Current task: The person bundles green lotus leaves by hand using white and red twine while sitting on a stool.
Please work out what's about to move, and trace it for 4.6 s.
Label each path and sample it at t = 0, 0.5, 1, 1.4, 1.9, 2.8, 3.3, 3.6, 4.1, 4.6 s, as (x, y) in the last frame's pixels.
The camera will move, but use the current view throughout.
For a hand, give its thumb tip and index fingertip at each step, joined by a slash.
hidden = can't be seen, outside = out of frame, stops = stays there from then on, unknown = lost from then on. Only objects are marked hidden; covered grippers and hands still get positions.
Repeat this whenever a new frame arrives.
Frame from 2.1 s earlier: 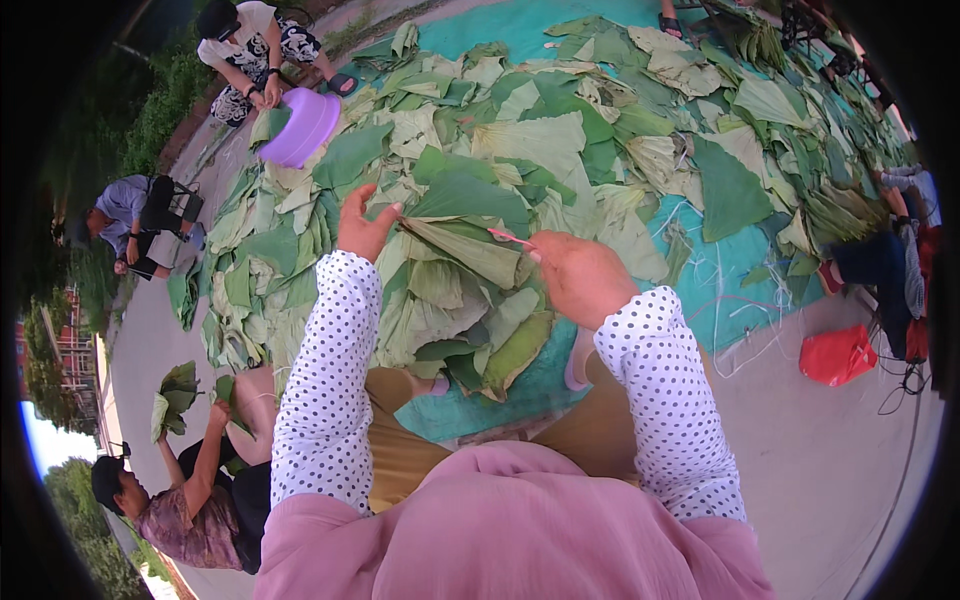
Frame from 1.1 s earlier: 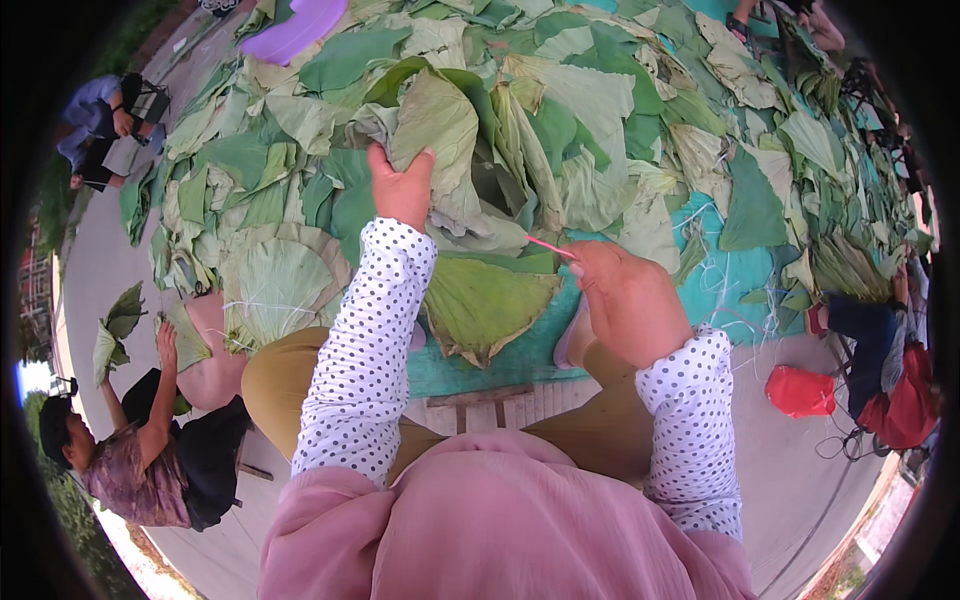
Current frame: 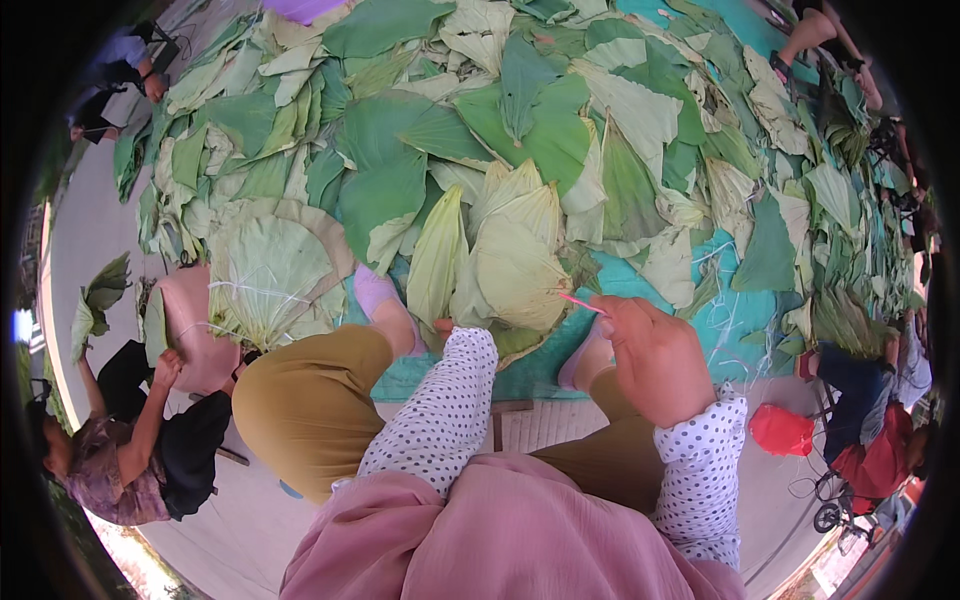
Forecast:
red twine with needle: (582, 303) (596, 286) (576, 312) (562, 346) (556, 355) (536, 328) (530, 341) (523, 328) (525, 335) (556, 281)
bunch of wilted lotus leaves: (495, 255) (497, 168) (507, 224) (507, 224) (507, 224) (507, 224) hidden hidden hidden hidden
dark green lotus leaf: (382, 172) (382, 172) (382, 172) (385, 159) (439, 113) (488, 257) stops
yellow-green lotus leaf: hidden hidden hidden hidden hidden (537, 132) (541, 93) stops
bunch of pale and green lotus leaves: hidden hidden hidden hidden hidden hidden (400, 150) (390, 154) (362, 19) (526, 142)
left hand: (480, 291)/(479, 296) (540, 195)/(515, 177) (403, 208)/(368, 218) (389, 177)/(348, 202) (451, 123)/(453, 123) (494, 153)/(467, 124) (414, 168)/(378, 205) (392, 153)/(389, 171) (401, 41)/(398, 56) (456, 43)/(443, 16)
right hand: (614, 329)/(610, 309) (625, 316)/(619, 301) (609, 335)/(602, 313) (592, 347)/(576, 316) (588, 368)/(579, 339) (577, 346)/(565, 322) (565, 349)/(549, 317) (555, 334)/(540, 305) (579, 353)/(558, 322) (608, 311)/(601, 295)

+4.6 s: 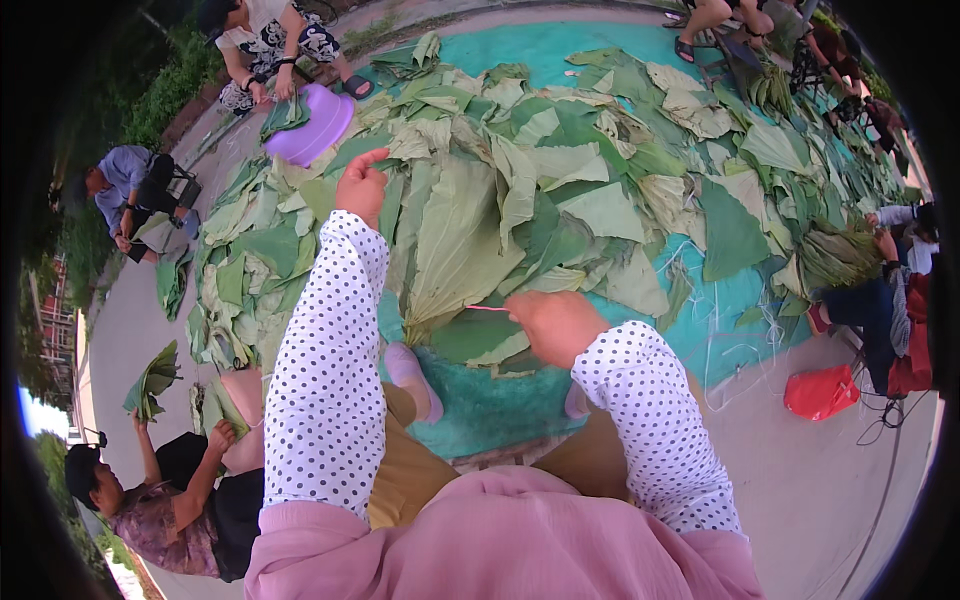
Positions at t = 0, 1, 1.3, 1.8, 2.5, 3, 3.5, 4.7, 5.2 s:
red twine with needle: (487, 307) (493, 322) (493, 314) (472, 286) (450, 279) (449, 273) (453, 268) (522, 220) (501, 210)
folded yellowish lotus leaf: hidden (392, 294) (395, 273) (348, 272) (445, 334) (446, 327) (450, 340) (584, 272) (627, 266)
folded ribbed green lotus leaf: hidden hidden hidden hidden hidden hidden hidden (470, 290) (462, 317)
left hand: (389, 171)/(378, 154) (421, 355)/(397, 356) (408, 338)/(386, 331) (311, 286)/(300, 260) (394, 255)/(389, 252) (408, 258)/(406, 254) (420, 258)/(419, 252) (365, 228)/(363, 229) (394, 249)/(390, 251)
right hand: (536, 318)/(526, 308) (526, 335)/(511, 317) (528, 325)/(517, 312) (493, 298)/(502, 293) (477, 289)/(480, 283) (479, 285)/(481, 282) (482, 283)/(486, 279) (635, 250)/(638, 230) (668, 248)/(668, 219)

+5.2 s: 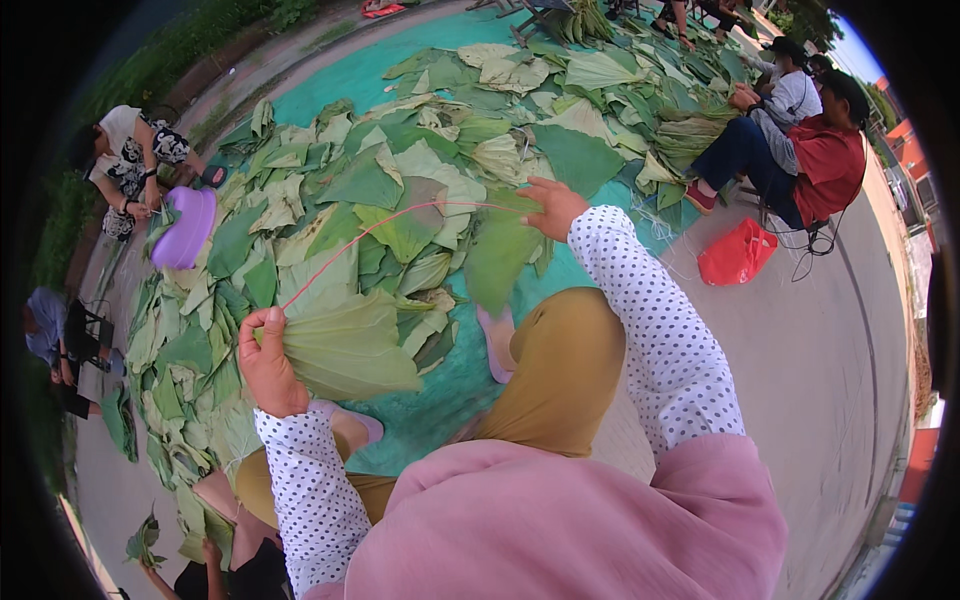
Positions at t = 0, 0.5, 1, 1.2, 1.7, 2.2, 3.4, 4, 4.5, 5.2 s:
red twine with needle: (353, 243) (338, 286) (332, 302) (325, 306) (329, 274) (315, 282) (365, 330) (371, 347) (346, 336) (341, 321)
folded yellowish lotus leaf: (502, 247) (539, 264) (539, 264) (539, 264) (539, 264) (539, 264) hidden hidden hidden hidden
folded ribbed green lotus leaf: (345, 348) (382, 340) (359, 313) (355, 311) (361, 311) (355, 294) (535, 267) stops
folded pale and dark green lotus leaf: hidden hidden hidden hidden hidden hidden (319, 347) (357, 352) (313, 318) (319, 305)
left hand: (274, 310)/(273, 314) (295, 299)/(304, 292) (289, 311)/(308, 282) (287, 315)/(306, 283) (312, 290)/(324, 269) (322, 282)/(327, 276) (368, 355)/(371, 344) (376, 392)/(379, 395) (309, 361)/(303, 352) (313, 342)/(308, 328)
right hand: (530, 216)/(522, 190) (377, 281)/(379, 277) (375, 297)/(379, 291) (362, 304)/(369, 297) (363, 281)/(371, 274) (375, 301)/(354, 274) (406, 313)/(408, 309) (409, 329)/(409, 323) (384, 319)/(392, 314) (378, 308)/(388, 300)

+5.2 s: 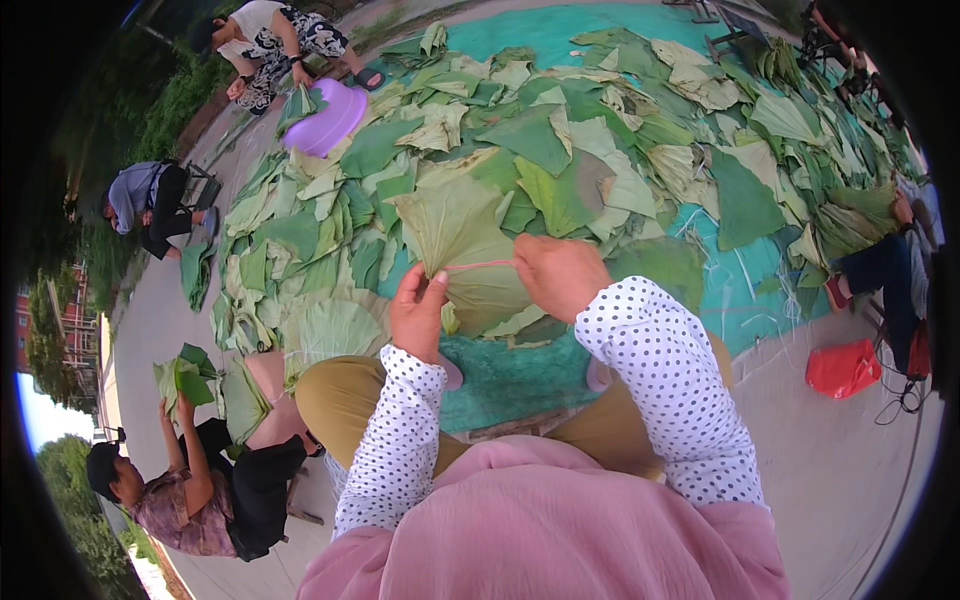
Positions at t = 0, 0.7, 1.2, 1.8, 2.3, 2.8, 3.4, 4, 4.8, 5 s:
red twine with needle: (480, 265) (482, 237) (475, 234) (571, 208) (539, 225) (523, 260) (509, 277) (467, 279) (469, 270) (485, 278)
folded pale and dark green lotus leaf: (454, 240) (531, 299) (549, 316) (613, 305) (618, 301) (603, 329) (603, 329) hidden hidden hidden
large fan-shaped lotus leaf: (458, 215) (458, 215) (458, 215) (458, 215) (458, 215) (458, 215) (469, 252) (451, 250) (456, 253) (460, 248)
left hand: (441, 274)/(438, 259) (488, 242)/(492, 243) (502, 237)/(506, 234) (568, 203)/(571, 197) (512, 219)/(517, 214) (491, 296)/(491, 292) (460, 335)/(457, 336) (406, 294)/(399, 278) (430, 283)/(424, 264) (478, 291)/(465, 265)
right hand: (521, 265)/(533, 260) (530, 255)/(534, 252) (530, 270)/(514, 226) (638, 267)/(636, 251) (666, 296)/(668, 281) (563, 266)/(566, 270) (548, 276)/(551, 274) (516, 275)/(524, 271) (511, 270)/(522, 266) (504, 276)/(515, 273)

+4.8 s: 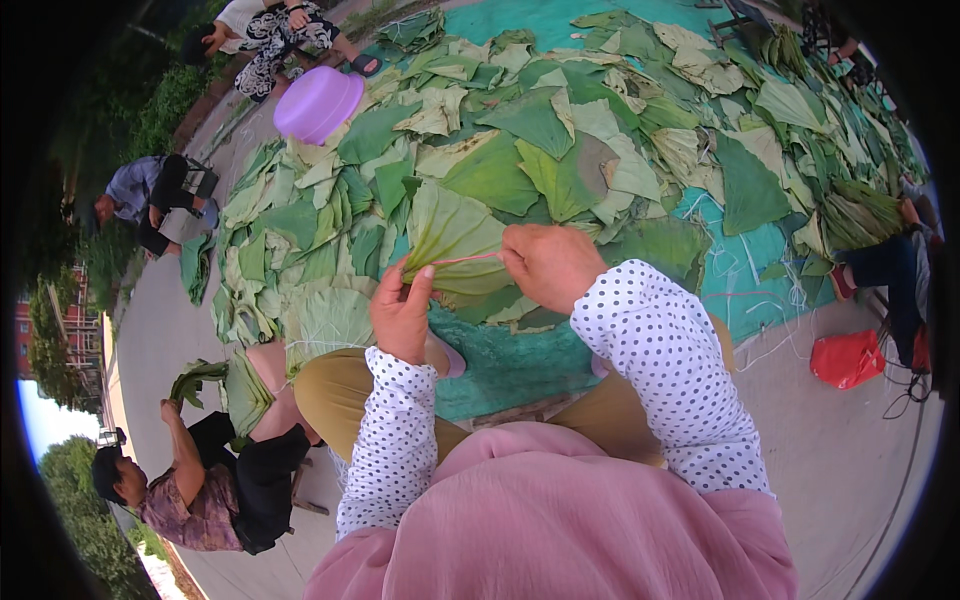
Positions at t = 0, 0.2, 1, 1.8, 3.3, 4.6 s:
red twine with needle: (466, 258) (483, 265) (479, 237) (503, 221) (509, 271) (483, 240)
large fan-shaped lotus leaf: (454, 240) (459, 234) (545, 295) (616, 246) (630, 252) (630, 252)
folded light green lotus leaf: hidden hidden (452, 225) hidden (464, 257) (506, 247)
left hand: (428, 271)/(422, 252) (476, 278)/(463, 252) (502, 239)/(506, 236) (457, 213)/(463, 207) (426, 288)/(428, 297) (499, 276)/(477, 237)
right hand: (509, 257)/(520, 253) (503, 264)/(514, 260) (532, 272)/(516, 230) (677, 304)/(686, 296) (542, 265)/(543, 263) (504, 246)/(519, 246)

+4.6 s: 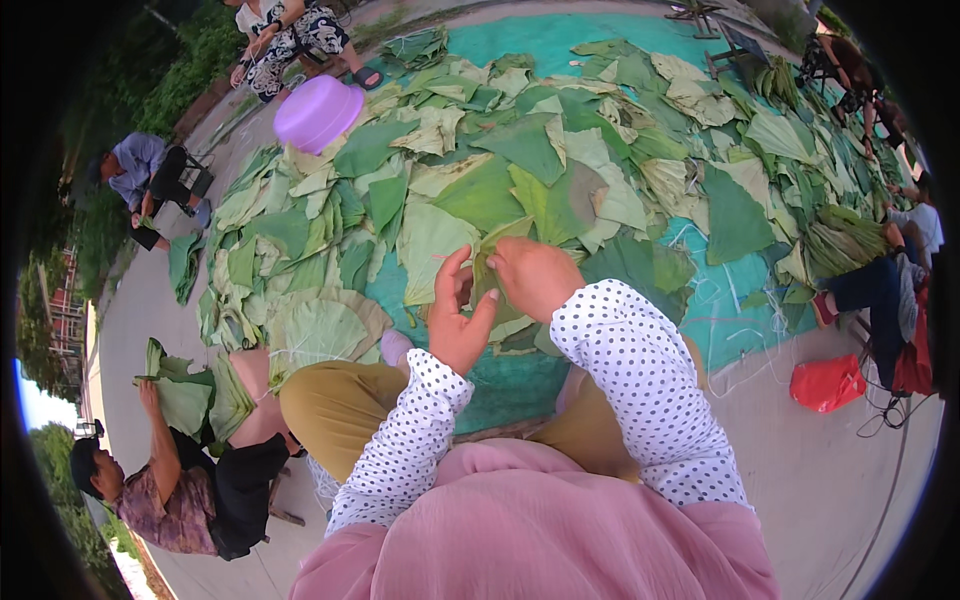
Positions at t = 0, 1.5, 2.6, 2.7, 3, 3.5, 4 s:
red twine with needle: (477, 258) (516, 257) (506, 302) (511, 299) (509, 297) (490, 276) (462, 245)
folded light green lotus leaf: (498, 267) (594, 340) (553, 344) stops
folded light green lotus leaf: (430, 247) (430, 247) (449, 280) (461, 275) (435, 261) (497, 290) (486, 282)
left hand: (490, 295)/(471, 254) (482, 249)/(492, 248) (424, 326)/(429, 331) (426, 321)/(432, 325) (408, 288)/(404, 288) (461, 292)/(448, 270) (462, 276)/(460, 261)
right hand: (497, 265)/(512, 266) (666, 330)/(672, 317) (540, 301)/(542, 298) (543, 299)/(544, 296) (549, 297)/(552, 294) (532, 282)/(539, 280) (512, 260)/(520, 259)

